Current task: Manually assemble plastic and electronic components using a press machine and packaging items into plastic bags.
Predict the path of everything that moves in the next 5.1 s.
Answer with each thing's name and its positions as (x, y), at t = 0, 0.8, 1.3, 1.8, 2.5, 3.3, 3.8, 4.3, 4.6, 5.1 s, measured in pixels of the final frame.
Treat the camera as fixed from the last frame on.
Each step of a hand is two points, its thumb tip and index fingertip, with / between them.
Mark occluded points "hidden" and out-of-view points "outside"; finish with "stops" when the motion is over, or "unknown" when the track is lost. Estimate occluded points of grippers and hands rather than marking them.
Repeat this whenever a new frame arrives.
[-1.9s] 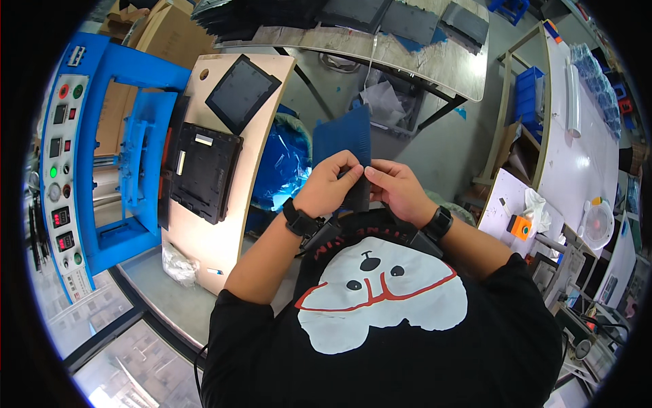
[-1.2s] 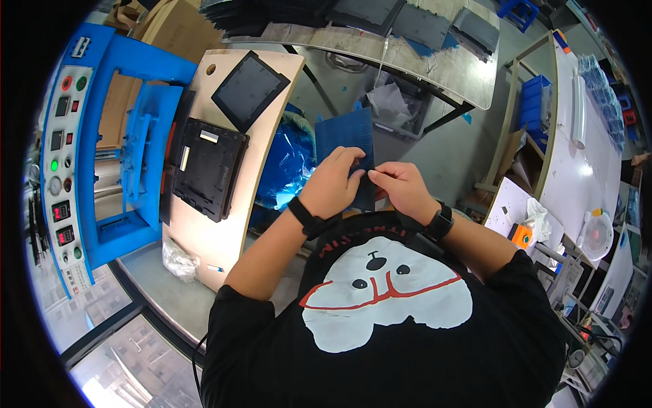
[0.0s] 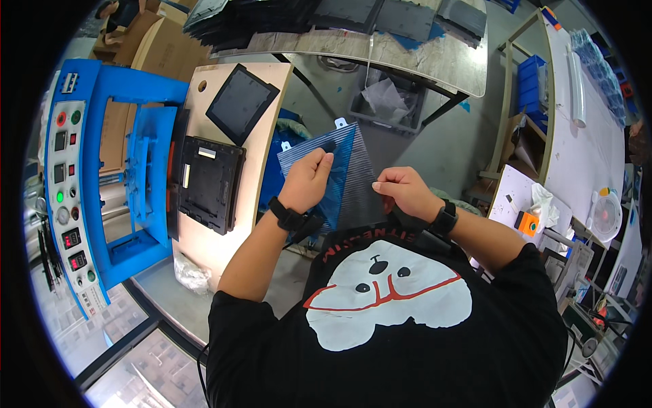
black ribbed mesh sheet: (348, 178) (357, 165) (377, 162) (390, 171) (444, 142) (247, 158) (203, 184) stops
blue protective film: (334, 173) (333, 164) (340, 161) (334, 170) (301, 200) (303, 193) hidden hidden hidden hidden
left hand: (331, 156)/(324, 169) (339, 133)/(335, 149) (323, 122)/(339, 136) (301, 143)/(321, 148) (275, 209)/(283, 215) (303, 229)/(306, 230) (316, 277)/(321, 277) (314, 272)/(320, 272) (313, 270)/(318, 270) (308, 263)/(312, 263)
right hand: (375, 184)/(379, 193) (369, 179)/(376, 182) (399, 168)/(400, 176) (421, 174)/(419, 180) (477, 148)/(479, 154) (289, 157)/(288, 159) (221, 192)/(226, 193) (223, 189)/(227, 190) (222, 190)/(227, 191) (224, 196)/(232, 198)

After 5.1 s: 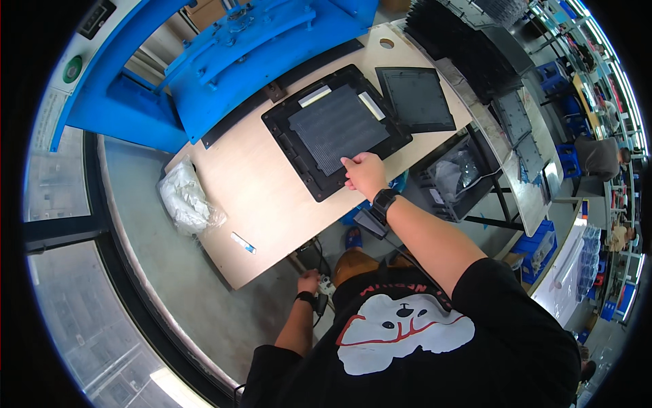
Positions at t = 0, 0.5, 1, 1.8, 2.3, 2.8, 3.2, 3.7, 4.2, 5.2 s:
black plastic cover panel: (416, 99) (416, 99) (405, 104) (383, 107) (427, 124) (457, 143) (400, 175) (261, 221) (256, 198) (256, 211)
left hand: (316, 269)/(317, 272) (329, 235)/(328, 234) (312, 171)/(289, 161) (295, 176)/(278, 175) (413, 178)/(407, 186) (436, 168)/(433, 164) (367, 232)/(364, 226) (271, 253)/(272, 256) (248, 228)/(259, 229) (498, 126)/(490, 127)
right hand: (344, 158)/(349, 168) (388, 152)/(390, 152) (431, 98)/(442, 102) (396, 104)/(396, 83) (443, 129)/(463, 110) (471, 150)/(469, 148) (461, 196)/(451, 195) (413, 244)/(408, 246) (445, 248)/(447, 250) (524, 113)/(526, 112)

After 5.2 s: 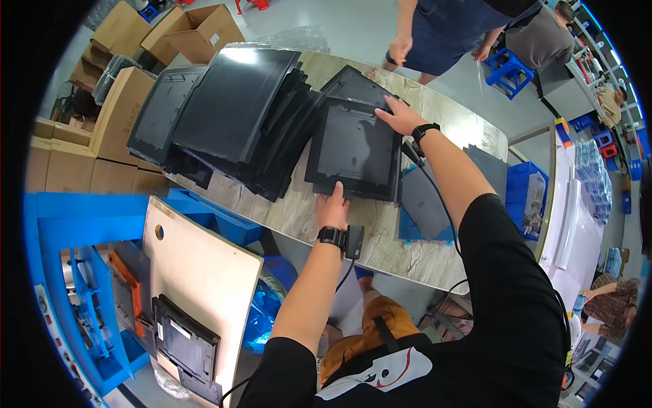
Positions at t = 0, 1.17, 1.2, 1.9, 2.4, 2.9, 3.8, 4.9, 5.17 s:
black plastic cover panel: (356, 147) (311, 258) (311, 256) (347, 259) (342, 200) stops
black plastic cover panel: (359, 87) (347, 163) (347, 165) (347, 200) hidden hidden hidden hidden hidden
black plastic cover panel: hidden hidden hidden (129, 303) (129, 303) (129, 303) hidden (144, 284) (179, 295)
left hand: (338, 184)/(335, 185) (284, 301)/(276, 288) (285, 299)/(277, 286) (323, 230)/(324, 229) (308, 297)/(308, 294) (311, 386)/(316, 387) (303, 395)/(307, 395) (243, 400)/(244, 398) (205, 388)/(206, 384)
right hand: (380, 110)/(390, 97) (372, 221)/(364, 193) (374, 225)/(364, 198) (398, 286)/(392, 273) (342, 304)/(337, 295) (154, 326)/(142, 304) (132, 286)/(132, 276) (145, 273)/(150, 270) (195, 294)/(203, 291)

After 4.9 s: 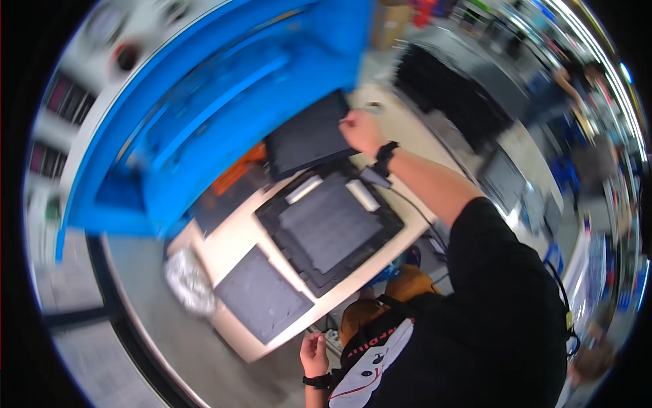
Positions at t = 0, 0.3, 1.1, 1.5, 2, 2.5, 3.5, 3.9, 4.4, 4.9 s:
black plastic cover panel: (263, 294) (263, 294) (263, 294) (263, 294) (263, 294) (263, 294) (262, 301) (258, 321) (260, 218) (246, 162)
black plastic cover panel: (311, 135) (422, 158) (520, 218) (521, 192) (485, 185) (490, 179) hidden hidden hidden hidden
left hand: (321, 338)/(321, 336) (346, 288)/(345, 284) (512, 212)/(509, 211) (472, 195)/(459, 204) (472, 203)/(462, 204) (475, 201)/(465, 201) (298, 310)/(295, 313) (296, 335)/(292, 337) (247, 247)/(242, 247) (210, 168)/(203, 168)
right hand: (343, 124)/(348, 127) (457, 164)/(459, 168) (525, 249)/(529, 230) (537, 203)/(535, 198) (505, 193)/(507, 197) (514, 191)/(512, 195) (253, 265)/(252, 259) (253, 281)/(254, 277) (297, 188)/(305, 187) (269, 123)/(267, 115)

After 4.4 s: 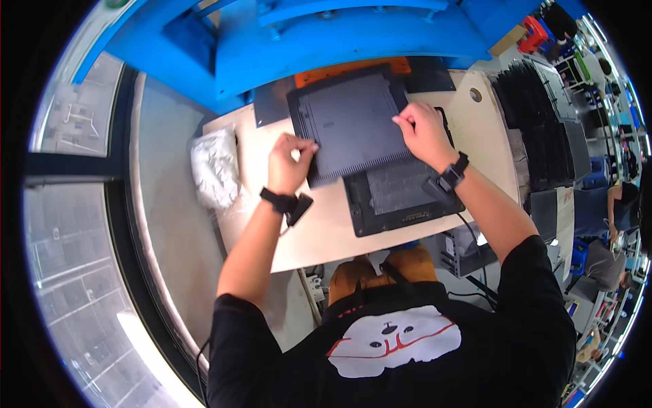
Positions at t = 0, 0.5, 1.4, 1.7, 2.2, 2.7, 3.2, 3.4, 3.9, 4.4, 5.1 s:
black plastic cover panel: (351, 124) (345, 71) (362, 59) (371, 57) (384, 52) (367, 55) (359, 57) (338, 65) (321, 48) (344, 36) (353, 33)
left hand: (312, 148)/(308, 146) (302, 59)/(293, 55) (325, 94)/(317, 73) (336, 78)/(337, 57) (358, 84)/(373, 59) (325, 77)/(318, 58) (312, 87)/(304, 69) (296, 168)/(293, 159) (289, 249)/(274, 238) (293, 251)/(280, 242) (293, 256)/(282, 246)
right hand: (397, 119)/(406, 122) (385, 50)/(385, 43) (399, 86)/(397, 56) (394, 82)/(390, 55) (396, 87)/(389, 67) (397, 86)/(389, 65) (389, 68)/(384, 55) (346, 68)/(342, 50) (316, 65)/(312, 45) (310, 37)/(315, 16) (316, 26)/(314, 15)

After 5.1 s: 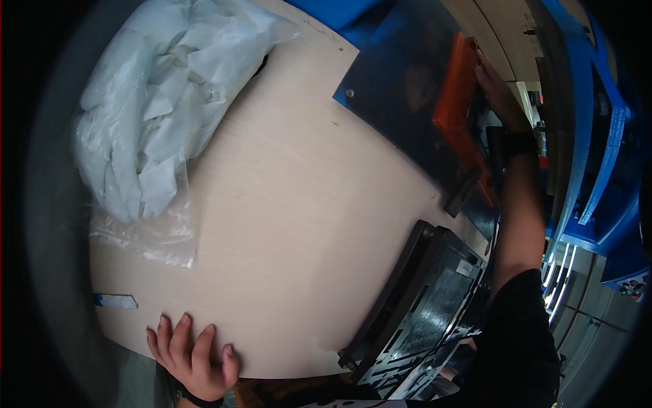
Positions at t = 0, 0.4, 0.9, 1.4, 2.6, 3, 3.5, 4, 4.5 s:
black plastic cover panel: (485, 112) (484, 115) (462, 131) hidden (480, 111) (477, 115) (456, 88) (459, 95) (465, 99)
left hand: (219, 351)/(203, 331) (219, 351)/(203, 329) (217, 341)/(199, 317) (440, 194)/(461, 156) (412, 111)/(458, 72) (448, 95)/(460, 66) (460, 47)/(460, 34) (458, 57)/(460, 42) (466, 90)/(469, 69)
right hand: (479, 68)/(479, 53) (478, 72)/(478, 55) (487, 118)/(492, 102) (488, 240)/(495, 224) (479, 242)/(478, 237) stops

